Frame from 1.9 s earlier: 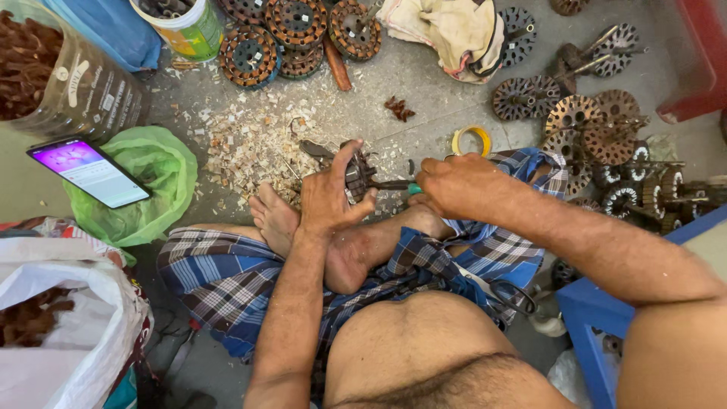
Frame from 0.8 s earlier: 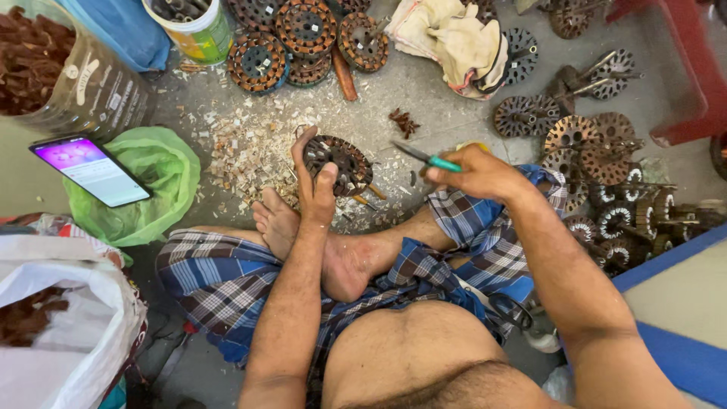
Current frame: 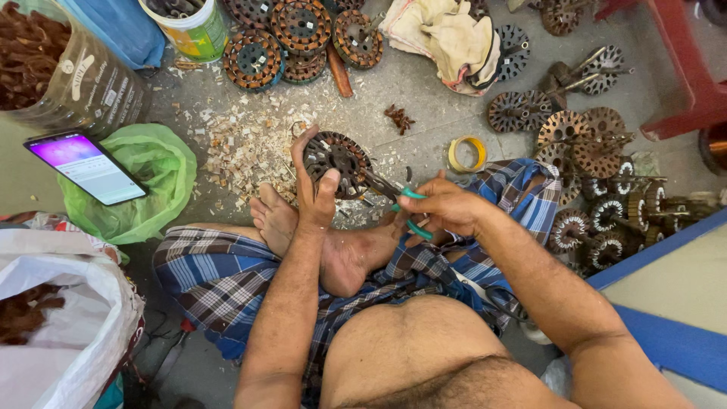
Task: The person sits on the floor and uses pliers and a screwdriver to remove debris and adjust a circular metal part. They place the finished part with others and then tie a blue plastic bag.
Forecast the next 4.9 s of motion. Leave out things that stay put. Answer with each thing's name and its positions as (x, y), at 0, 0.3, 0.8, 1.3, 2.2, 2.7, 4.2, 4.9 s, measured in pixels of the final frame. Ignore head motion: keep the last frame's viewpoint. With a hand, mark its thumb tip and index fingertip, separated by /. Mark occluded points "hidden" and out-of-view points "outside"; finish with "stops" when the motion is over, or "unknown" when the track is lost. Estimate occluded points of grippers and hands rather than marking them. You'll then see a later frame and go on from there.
teal-handled pliers: (402, 201) (397, 203) (404, 186) (439, 170) (437, 129) (409, 195) (449, 136) (425, 148)
left hand: (332, 172)/(313, 129) (338, 173)/(318, 129) (360, 177)/(329, 128) (339, 162)/(312, 122) (325, 155)/(308, 120) (321, 161)/(309, 122) (327, 145)/(305, 121) (301, 148)/(307, 124)
right hand: (405, 199)/(402, 221) (403, 200)/(398, 222) (404, 203)/(419, 193) (431, 175)/(432, 191) (443, 149)/(442, 136) (413, 202)/(408, 214) (444, 151)/(452, 162) (420, 167)/(420, 167)

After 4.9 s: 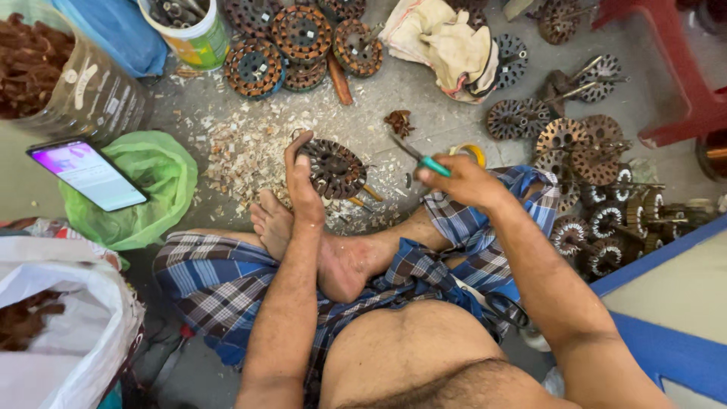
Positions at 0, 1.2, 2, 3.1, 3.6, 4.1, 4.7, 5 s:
round slotted metal stator: (333, 169) (327, 163) (324, 165) (329, 165) (330, 163) (327, 166) stops
teal-handled pliers: (423, 159) (435, 171) (426, 147) (377, 218) (380, 200) (427, 135) (429, 139) (402, 199)
left hand: (302, 160)/(307, 136) (303, 153)/(292, 130) (304, 162)/(294, 134) (322, 175)/(301, 134) (322, 169)/(304, 134) (309, 157)/(294, 137) (297, 161)/(289, 136) (304, 167)/(294, 135)
right hand: (418, 177)/(419, 177) (426, 181)/(440, 198) (423, 165)/(427, 163) (395, 197)/(377, 221) (384, 188)/(378, 214) (420, 148)/(428, 156) (436, 160)/(440, 153) (410, 206)/(401, 224)

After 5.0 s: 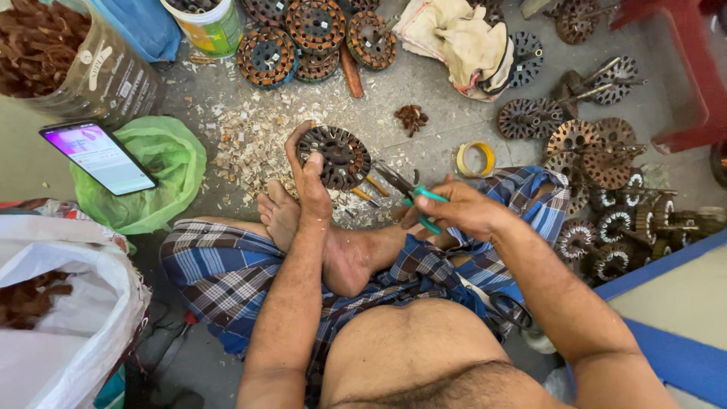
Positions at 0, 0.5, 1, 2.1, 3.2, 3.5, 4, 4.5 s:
round slotted metal stator: (335, 157) (339, 162) (344, 166) (335, 155) (346, 166) (351, 165) (342, 158) (336, 158)
teal-handled pliers: (413, 194) (390, 206) (410, 193) (435, 149) (399, 199) (409, 190) (464, 146) (440, 130)
small copper wire clump: hidden hidden (370, 183) (403, 85) stops
left hand: (316, 159)/(306, 126) (327, 167)/(314, 129) (340, 165)/(328, 129) (310, 149)/(302, 121) (347, 167)/(330, 128) (358, 170)/(338, 130) (324, 149)/(316, 123) (306, 143)/(309, 125)
right hand: (421, 201)/(411, 220) (398, 198)/(391, 226) (405, 207)/(419, 214) (432, 166)/(430, 167) (390, 205)/(408, 223) (405, 206)/(422, 204) (461, 162)/(452, 183) (453, 160)/(456, 138)

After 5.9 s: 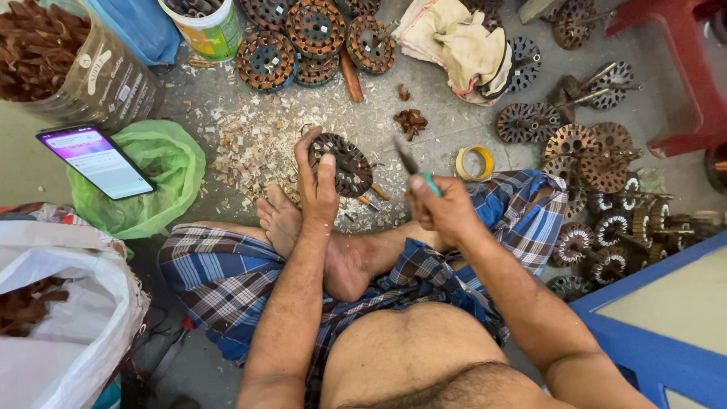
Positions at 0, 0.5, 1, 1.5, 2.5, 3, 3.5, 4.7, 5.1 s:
round slotted metal stator: (341, 165) (333, 161) (331, 164) (340, 165) (364, 185) (337, 165) (335, 163) (352, 176) (337, 156)
teal-handled pliers: (419, 175) (448, 130) (453, 138) (410, 210) (418, 196) (445, 138) (450, 136) (426, 168) (448, 127)
left hand: (327, 158)/(318, 130) (300, 150)/(302, 132) (306, 154)/(300, 133) (321, 167)/(311, 132) (380, 193)/(369, 152) (317, 162)/(311, 130) (316, 162)/(310, 129) (356, 171)/(346, 142) (342, 155)/(308, 126)
right hand: (411, 180)/(410, 201) (441, 141)/(455, 141) (463, 153)/(465, 139) (412, 217)/(405, 236) (415, 210)/(432, 202) (453, 160)/(455, 146) (452, 164)/(455, 154) (417, 177)/(434, 187) (457, 149)/(460, 138)

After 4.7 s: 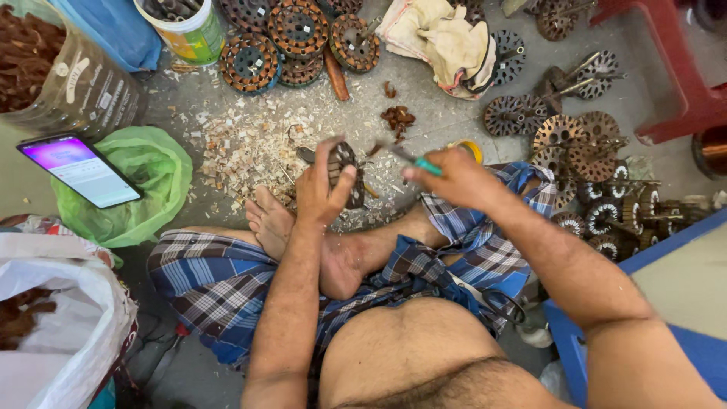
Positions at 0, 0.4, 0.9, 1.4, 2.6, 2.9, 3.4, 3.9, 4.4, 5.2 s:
round slotted metal stator: (345, 174) (330, 153) (327, 156) (328, 162) (329, 150) (322, 146) (289, 117) (245, 130) (244, 145) (260, 136)
teal-handled pliers: (418, 162) (440, 121) (434, 134) (395, 195) (450, 121) (443, 121) (437, 129) stops
left hand: (349, 168)/(338, 140) (334, 153)/(299, 125) (295, 152)/(289, 123) (308, 162)/(301, 126) (316, 161)/(300, 116) (310, 159)/(288, 118) (248, 142)/(206, 103) (143, 167)/(154, 151) (220, 156)/(214, 148) (233, 142)/(242, 140)
right hand: (411, 172)/(428, 181) (451, 143)/(454, 131) (435, 159)/(435, 152) (395, 200)/(393, 222) (455, 153)/(458, 136) (428, 141)/(452, 118) (292, 165)/(289, 57) (250, 172)/(235, 79) (249, 183)/(229, 99) (253, 165)/(255, 131)

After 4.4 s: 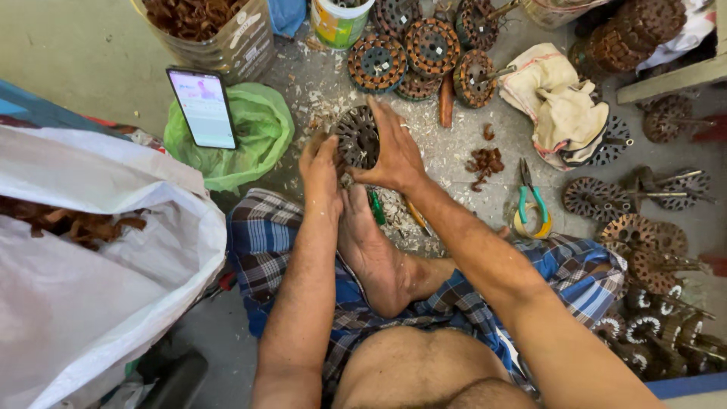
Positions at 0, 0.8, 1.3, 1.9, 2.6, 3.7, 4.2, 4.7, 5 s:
round slotted metal stator: (359, 137) (373, 134) (367, 128) (368, 132) (368, 130) (370, 129) (373, 130) (367, 136) (368, 135)
left hand: (331, 139)/(325, 129) (346, 130)/(352, 131) (353, 141)/(351, 131) (351, 142)/(346, 120) (348, 130)/(351, 131) (358, 140)/(346, 123) (355, 127)/(352, 109) (351, 129)/(349, 117) (351, 131)/(350, 119)
right hand: (353, 173)/(373, 95) (360, 159)/(375, 129) (371, 166)/(371, 118) (367, 166)/(375, 121) (363, 161)/(379, 130) (367, 165)/(380, 116) (362, 152)/(370, 112) (370, 138)/(366, 117) (369, 120)/(373, 113)

